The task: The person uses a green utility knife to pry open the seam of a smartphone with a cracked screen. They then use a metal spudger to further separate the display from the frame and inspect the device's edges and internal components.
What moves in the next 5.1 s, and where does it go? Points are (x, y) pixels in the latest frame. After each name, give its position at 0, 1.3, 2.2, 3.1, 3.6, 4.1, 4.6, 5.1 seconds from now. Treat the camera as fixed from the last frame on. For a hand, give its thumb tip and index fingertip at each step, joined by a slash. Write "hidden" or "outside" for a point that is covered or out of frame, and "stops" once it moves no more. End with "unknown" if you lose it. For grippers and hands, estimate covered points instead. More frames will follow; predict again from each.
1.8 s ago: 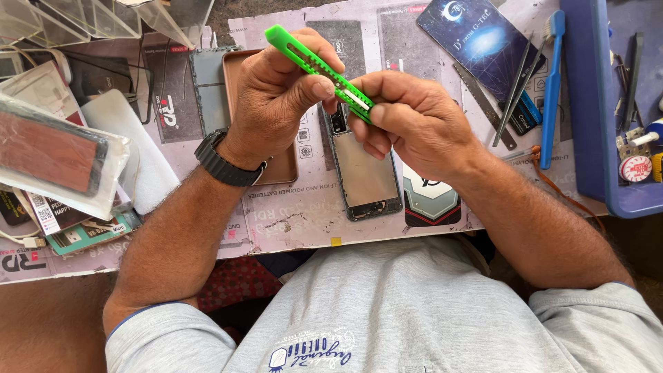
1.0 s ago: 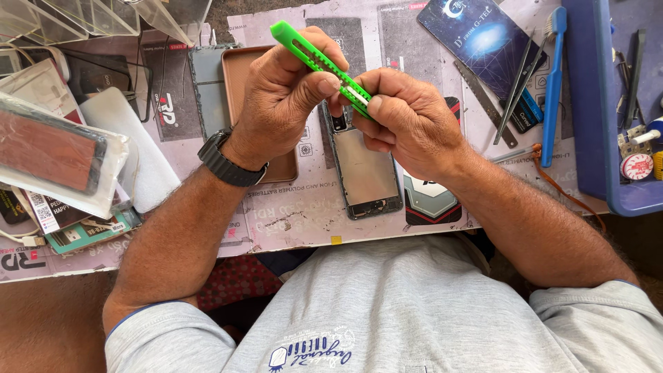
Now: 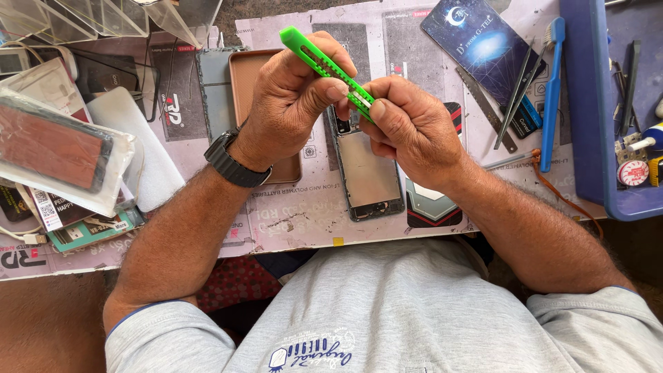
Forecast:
green utility knife: (336, 77) (344, 85) (409, 87) (413, 109) (405, 161) (408, 161) (406, 160) (403, 154)
yellow-green screwdriver: hidden hidden (399, 147) (406, 108) (447, 85) stops
left hand: (338, 90)/(347, 79) (359, 104)/(366, 91) (332, 109)/(304, 90) (341, 147)/(322, 106) (337, 126)/(341, 106) (357, 137)/(355, 108) (362, 136)/(359, 107) (364, 131)/(364, 112)
right hand: (379, 105)/(357, 107) (380, 95)/(369, 110) (432, 94)/(428, 95) (428, 128)/(416, 120) (415, 182)/(407, 167) (417, 182)/(413, 154) (411, 178)/(404, 151) (410, 169)/(404, 145)

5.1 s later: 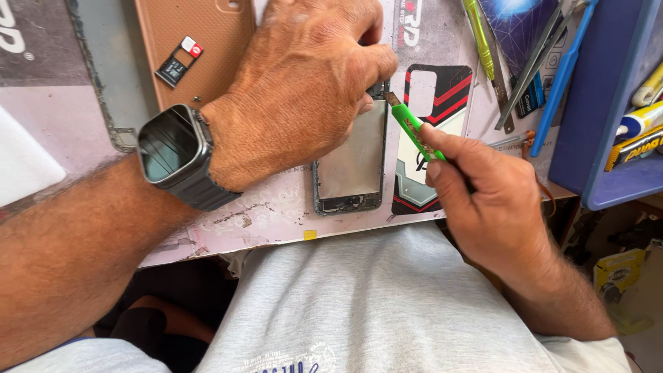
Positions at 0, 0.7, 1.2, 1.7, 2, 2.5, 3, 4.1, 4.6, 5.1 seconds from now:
green utility knife: (423, 141) (416, 146) (418, 146) (417, 141) (418, 141) (423, 139) (431, 134) (437, 135) (442, 125) (437, 123)
left hand: (374, 101)/(382, 72) (383, 92)/(388, 80) (383, 84)/(383, 86) (379, 89)/(382, 85) (388, 90)/(385, 85) (387, 84)/(381, 72) (380, 72)/(387, 53) (371, 76)/(377, 55) (351, 77)/(354, 72) (181, 14)/(182, 29)
right hand: (429, 163)/(427, 129) (430, 160)/(418, 131) (438, 158)/(419, 130) (430, 159)/(421, 130) (428, 161)/(420, 130) (432, 163)/(428, 129) (444, 155)/(436, 126) (451, 157)/(442, 127) (455, 151)/(449, 117) (448, 146)/(447, 111)

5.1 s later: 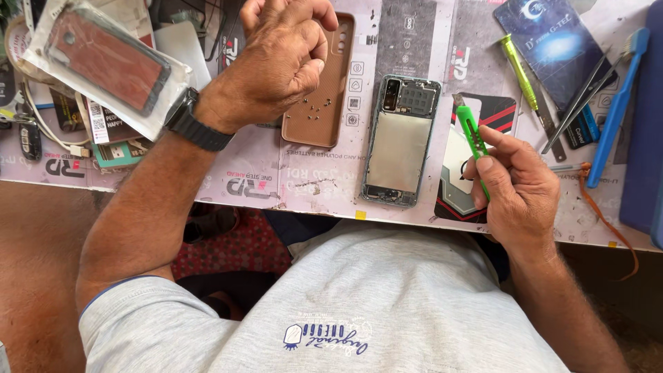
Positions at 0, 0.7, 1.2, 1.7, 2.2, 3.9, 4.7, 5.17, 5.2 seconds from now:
green utility knife: (474, 143) (485, 120) (459, 131) (459, 121) (469, 78) hidden (539, 93) stops
smartphone with cracked screen: (401, 141) (401, 141) (401, 141) (401, 141) (401, 141) (425, 103) (436, 119) (444, 122) (451, 118)
left hand: (315, 64)/(313, 71) (359, 192)/(368, 145) (366, 208)/(369, 149) (372, 175)/(353, 110) (375, 194)/(359, 129) (405, 86)/(394, 99) (421, 90)/(420, 69) (429, 100)/(429, 80) (431, 98)/(428, 77)
right hand: (484, 161)/(483, 134) (489, 140)/(500, 116) (468, 149)/(474, 127) (464, 144)/(473, 115) (431, 128)/(450, 91) (461, 65)/(466, 66) (449, 81)/(436, 42) (516, 29)/(413, 78) (541, 17)/(417, 74)

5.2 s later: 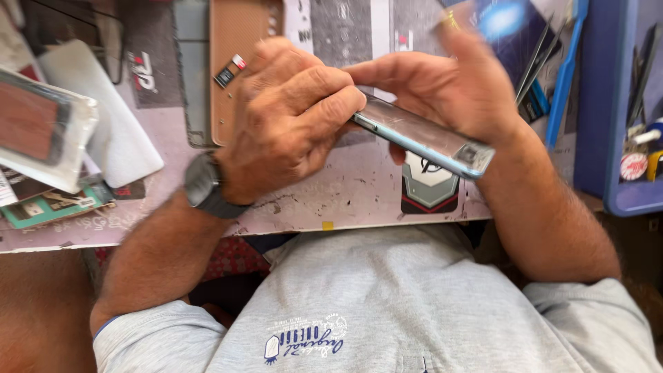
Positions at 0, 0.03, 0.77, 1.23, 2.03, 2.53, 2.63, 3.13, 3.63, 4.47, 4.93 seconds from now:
smartphone with cracked screen: (399, 124) (405, 120) (380, 87) (389, 100) (395, 123) (406, 122) (407, 121) (392, 138) (394, 141) (393, 144) (398, 145)
left hand: (373, 113)/(366, 94) (373, 112)/(365, 90) (336, 64)/outside (353, 57)/(349, 4) (353, 79)/(349, 71) (370, 103)/(355, 48) (367, 105)/(353, 54) (358, 105)/(341, 88) (360, 102)/(346, 88) (354, 95)/(349, 80) (367, 115)/(339, 80)
right hand: (455, 19)/(358, 81) (481, 2)/(360, 79) (402, 80)/(370, 38) (393, 68)/(349, 48) (388, 82)/(338, 73) (394, 81)/(352, 132) (393, 83)/(353, 140) (375, 102)/(342, 84) (377, 106)/(350, 84) (379, 108)/(347, 89) (388, 111)/(340, 97)

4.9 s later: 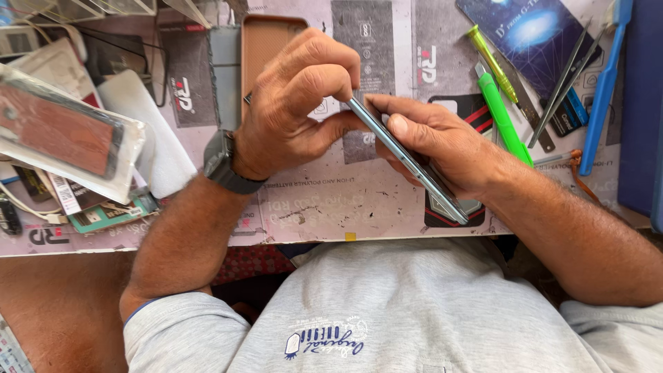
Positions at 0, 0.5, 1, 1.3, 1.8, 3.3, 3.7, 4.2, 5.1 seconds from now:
smartphone with cracked screen: (406, 157) (415, 159) (408, 161) (405, 161) (408, 161) (384, 145) (383, 144) (380, 130) (396, 134)
left hand: (378, 128)/(348, 98) (383, 137)/(351, 108) (379, 134)/(352, 107) (378, 136)/(348, 109) (371, 117)/(362, 113) (404, 197)/(416, 178) (403, 204)/(423, 186) (420, 198)/(432, 193) (426, 225)/(434, 221)
right hand: (399, 124)/(358, 109) (405, 130)/(355, 110) (398, 129)/(357, 112) (394, 131)/(359, 113) (393, 124)/(360, 113) (387, 121)/(361, 92) (387, 112)/(359, 92) (395, 105)/(366, 90) (396, 99)/(364, 87)

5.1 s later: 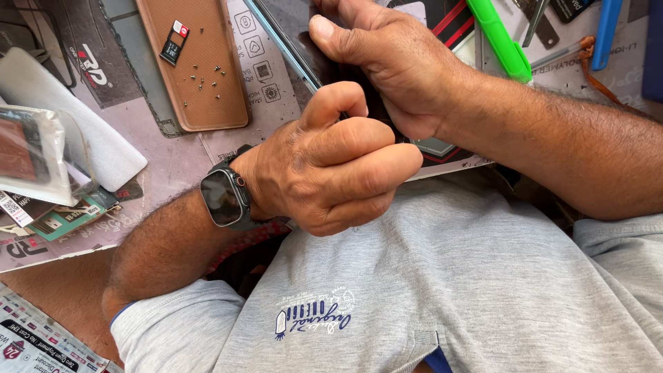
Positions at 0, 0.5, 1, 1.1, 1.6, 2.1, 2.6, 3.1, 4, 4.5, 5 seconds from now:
smartphone with cracked screen: (329, 73) (341, 56) (339, 49) (337, 50) (342, 55) (343, 52) (345, 44) (332, 19) (290, 44) (295, 26) (295, 27)
left hand: (388, 184)/(393, 180) (368, 170)/(363, 171) (361, 158)/(359, 164) (363, 160)/(364, 164) (356, 154)/(370, 161) (357, 152)/(373, 160) (366, 149)/(364, 150) (374, 170)/(372, 155) (207, 58)/outside (221, 71)/(200, 21) (227, 65)/(207, 9)
right hand: (319, 21)/(285, 11) outside/(303, 7) outside/(308, 3) outside/(309, 2) outside/(322, 9) outside/(327, 5) outside outside (302, 121)/outside (316, 103)/outside (320, 97)/outside

